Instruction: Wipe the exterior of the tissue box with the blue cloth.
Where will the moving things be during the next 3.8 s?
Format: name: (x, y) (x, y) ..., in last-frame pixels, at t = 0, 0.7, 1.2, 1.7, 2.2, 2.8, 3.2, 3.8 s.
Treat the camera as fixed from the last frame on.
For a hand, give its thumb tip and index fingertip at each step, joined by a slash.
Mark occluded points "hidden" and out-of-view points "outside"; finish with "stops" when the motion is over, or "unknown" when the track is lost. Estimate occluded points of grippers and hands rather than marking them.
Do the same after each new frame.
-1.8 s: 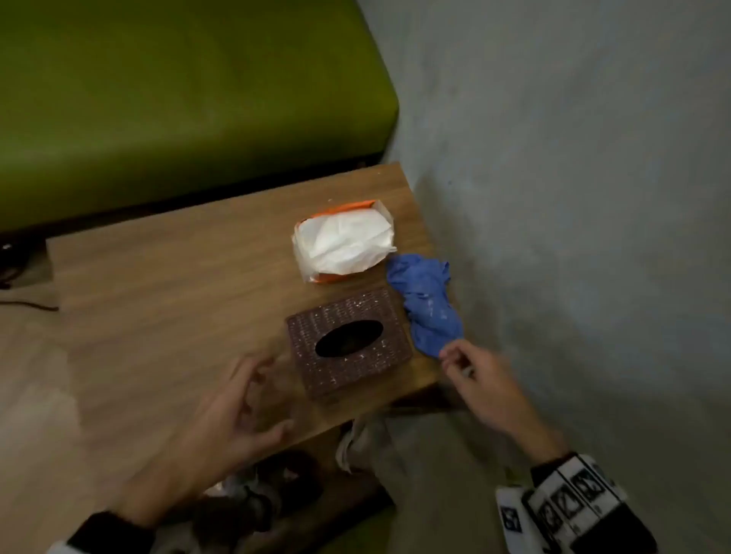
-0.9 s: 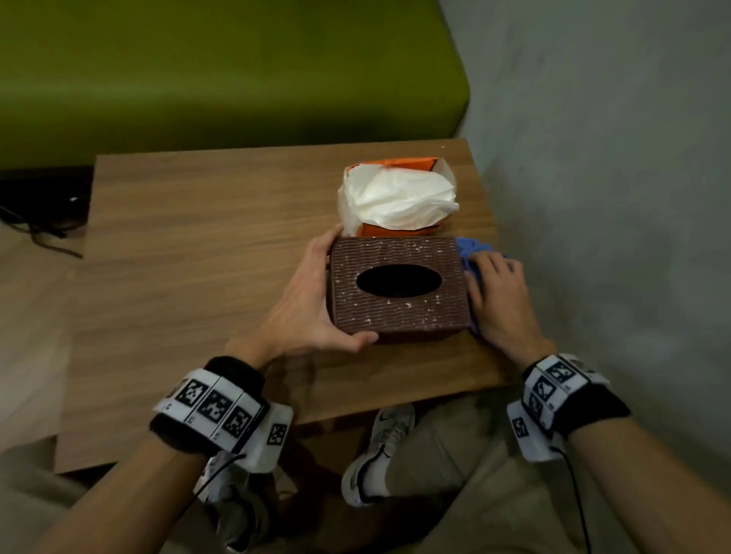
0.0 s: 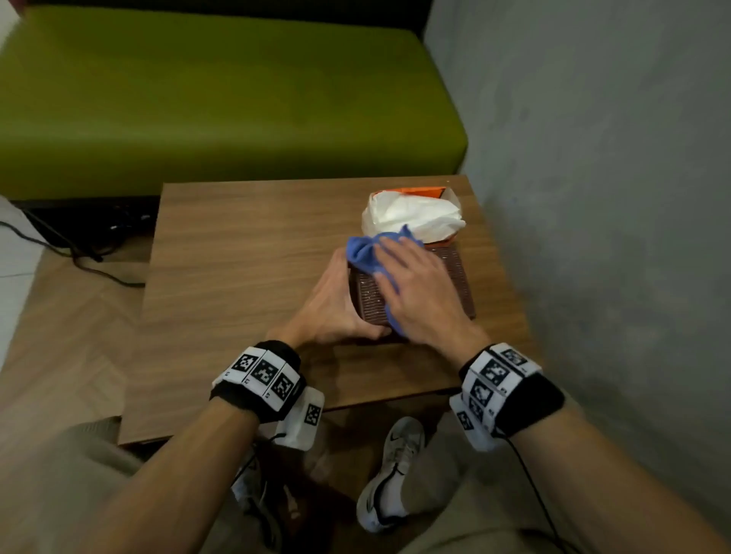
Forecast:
brown woven tissue box: (411, 286) (415, 291) (404, 296) (400, 315) (393, 321) (380, 330) (371, 337) (373, 330)
blue cloth: (380, 265) (379, 278) (403, 267) (376, 280) (401, 276) (378, 281) (374, 288) (389, 301)
left hand: (388, 326)/(372, 248) (389, 333)/(378, 263) (391, 340)/(354, 260) (382, 300)/(361, 279) (379, 308)/(353, 285) (377, 318)/(374, 253) (381, 316)/(382, 284) (377, 303)/(366, 257)
right hand: (380, 272)/(379, 246) (375, 286)/(365, 278) (404, 267)/(403, 260) (371, 284)/(364, 274) (401, 264)/(398, 259) (371, 288)/(365, 278) (370, 293)/(366, 286) (385, 300)/(386, 293)

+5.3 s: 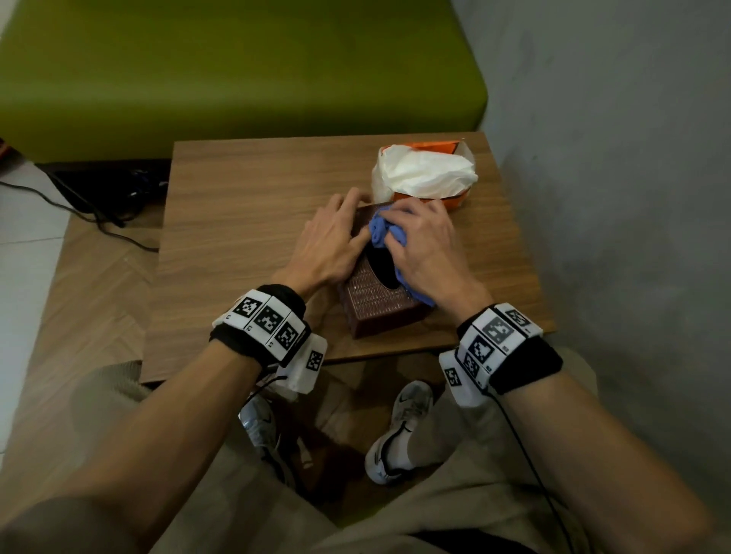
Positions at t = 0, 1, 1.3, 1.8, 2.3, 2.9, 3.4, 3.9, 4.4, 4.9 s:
brown woven tissue box: (383, 272) (375, 270) (370, 268) (369, 259) (369, 268) (369, 270) (368, 277) (369, 277) (364, 269) (364, 252)
blue cloth: (391, 240) (391, 251) (409, 284) (394, 279) (366, 287) (405, 264) (384, 247) (378, 252) (389, 248) (411, 242)
left hand: (378, 223)/(367, 209) (369, 232)/(392, 201) (369, 230)/(379, 203) (361, 221)/(362, 199) (377, 232)/(372, 215) (369, 231)/(362, 216) (362, 226)/(364, 219) (357, 225)/(359, 218) (354, 224)/(352, 211) (381, 361)/(393, 266)
right hand: (384, 231)/(382, 212) (396, 254)/(390, 237) (412, 284)/(409, 277) (392, 278)/(398, 277) (359, 291)/(359, 281) (404, 264)/(408, 259) (385, 251)/(378, 239) (381, 254)/(374, 246) (395, 256)/(390, 243) (416, 234)/(413, 225)

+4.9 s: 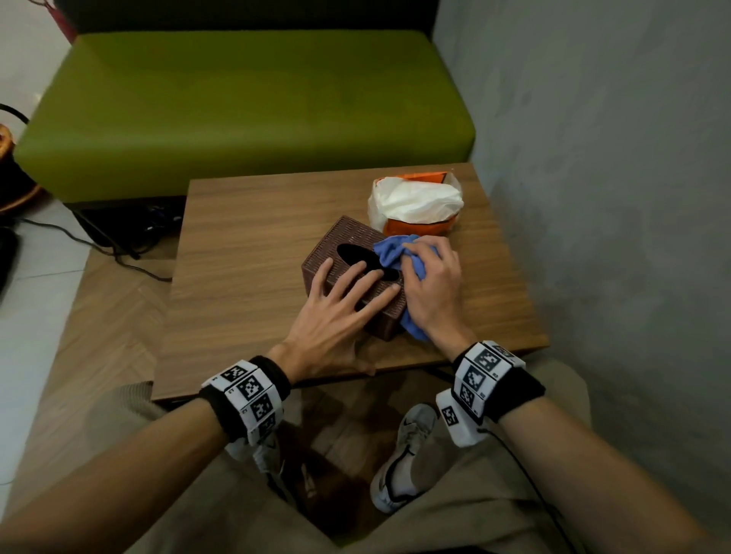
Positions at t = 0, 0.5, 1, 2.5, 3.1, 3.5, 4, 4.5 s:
brown woven tissue box: (360, 272) (363, 269) (360, 264) (379, 255) (385, 245) (390, 245) (414, 254) (408, 256)
blue cloth: (402, 262) (403, 274) (417, 263) (384, 232) (414, 236) (399, 230) (381, 250) (387, 259)
left hand: (378, 375)/(386, 285) (374, 335)/(367, 276) (380, 330)/(376, 273) (388, 279)/(366, 215) (386, 273)/(361, 210) (392, 276)/(372, 225) (399, 281)/(380, 235) (390, 289)/(369, 238)
right hand: (407, 255)/(404, 246) (397, 291)/(397, 287) (430, 243)/(425, 238) (369, 239)/(359, 211) (410, 222)/(407, 207) (392, 222)/(386, 200) (372, 255)/(376, 247) (384, 253)/(387, 244)

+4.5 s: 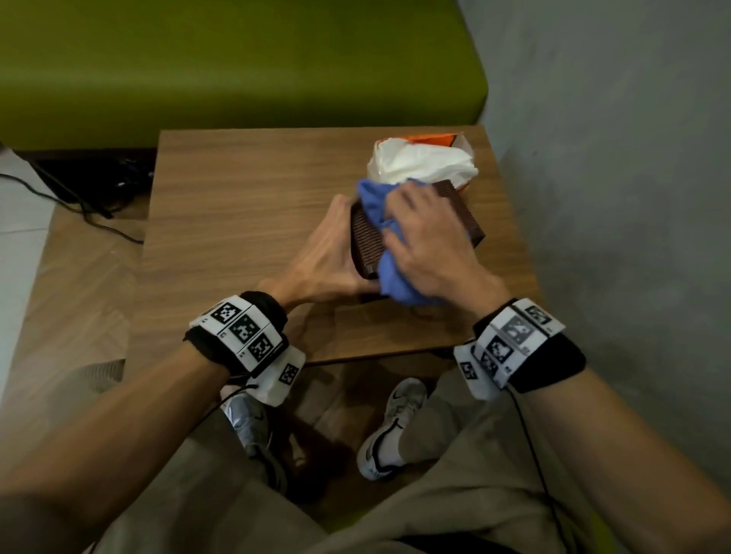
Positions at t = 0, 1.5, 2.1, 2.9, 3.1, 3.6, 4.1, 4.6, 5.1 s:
brown woven tissue box: (413, 234) (400, 251) (399, 225) (383, 237) (390, 239) (397, 242) (398, 239) (382, 224) (388, 245)
blue cloth: (391, 238) (372, 270) (450, 222) (387, 232) (386, 238) (397, 246) (410, 242) (434, 230) (383, 251)
left hand: (392, 271)/(370, 211) (375, 293)/(354, 220) (380, 278)/(354, 199) (384, 254)/(360, 170) (396, 256)/(381, 185) (391, 263)/(356, 163) (406, 263)/(370, 164) (381, 255)/(344, 185) (371, 287)/(343, 212)
right hand: (388, 231)/(391, 219) (352, 241)/(349, 223) (466, 177)/(454, 175) (375, 216)/(366, 200) (376, 217)/(371, 198) (360, 228)/(356, 217) (403, 208)/(397, 199) (445, 184)/(433, 178) (381, 237)/(374, 230)

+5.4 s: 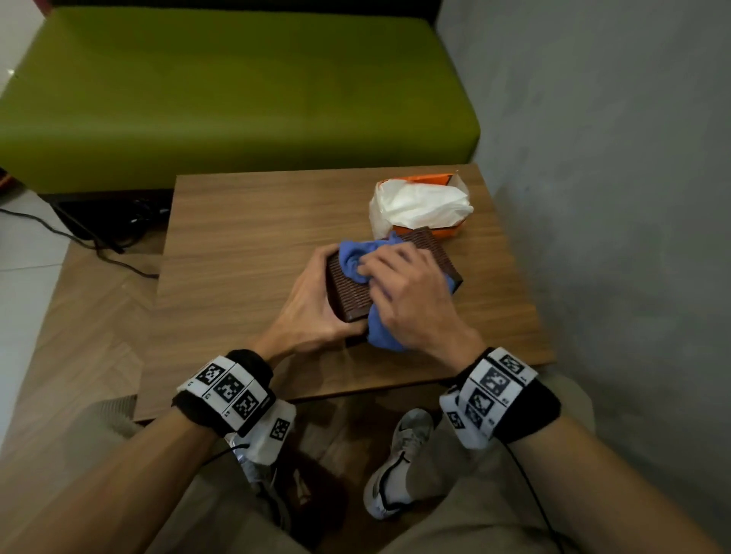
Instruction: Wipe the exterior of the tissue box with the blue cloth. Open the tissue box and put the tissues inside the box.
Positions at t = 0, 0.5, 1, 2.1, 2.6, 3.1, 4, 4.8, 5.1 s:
brown woven tissue box: (391, 281) (386, 299) (389, 302) (392, 305) (403, 299) (400, 295) (376, 296) stops
blue cloth: (378, 284) (438, 280) (421, 266) (404, 287) (347, 315) (370, 302) (478, 287) (439, 273) (439, 273)
flat brown tissue box base panel: hidden (386, 293) (388, 294) (391, 297) (399, 290) (399, 290) (375, 287) (372, 283) (366, 289)
left hand: (376, 320)/(350, 251) (357, 255)/(359, 256) (372, 340)/(357, 245) (372, 354)/(359, 247) (360, 356)/(347, 260) (366, 343)/(356, 248) (331, 345)/(332, 248) (337, 346)/(328, 250) (332, 346)/(331, 258)
right hand: (371, 283)/(365, 276) (441, 234)/(435, 241) (424, 234)/(423, 221) (398, 265)/(383, 250) (346, 335)/(322, 313) (355, 293)/(345, 258) (484, 254)/(481, 248) (384, 273)/(385, 243) (354, 344)/(340, 260)

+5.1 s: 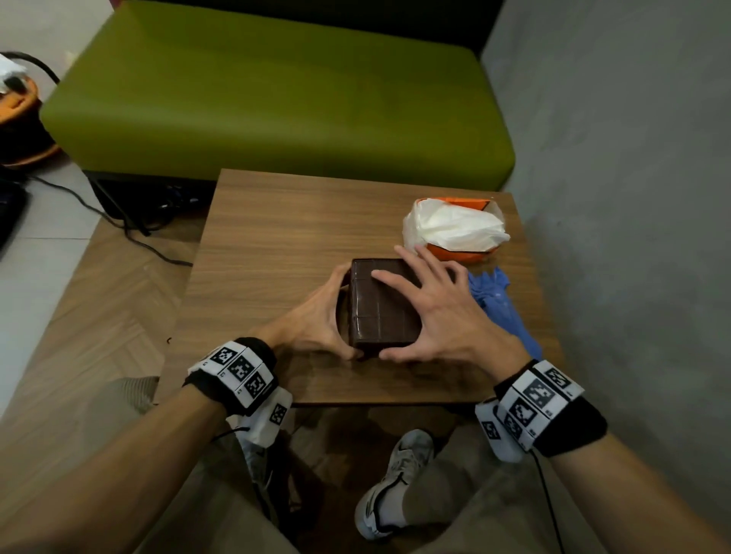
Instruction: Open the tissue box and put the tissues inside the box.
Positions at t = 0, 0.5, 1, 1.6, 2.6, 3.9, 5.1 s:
brown woven tissue box: (404, 308) (406, 314) (392, 312) (345, 298) (355, 289) stops
flat brown tissue box base panel: (404, 303) (407, 306) (455, 253) (443, 307) (448, 316) stops
orange pack of white tissues: (455, 228) (455, 228) (455, 228) (455, 228) (461, 234) (439, 233) (449, 248)
left hand: (359, 355)/(365, 268) (357, 364)/(368, 277) (344, 361)/(348, 256) (291, 348)/(300, 245) (339, 262)/(339, 221) (405, 244)/(394, 210) (380, 242)/(360, 244)
right hand: (382, 355)/(377, 271) (386, 355)/(386, 272) (430, 289)/(462, 225) (410, 302)/(464, 278) (465, 277)/(455, 266) (438, 285)/(431, 273) (453, 292)/(445, 279)

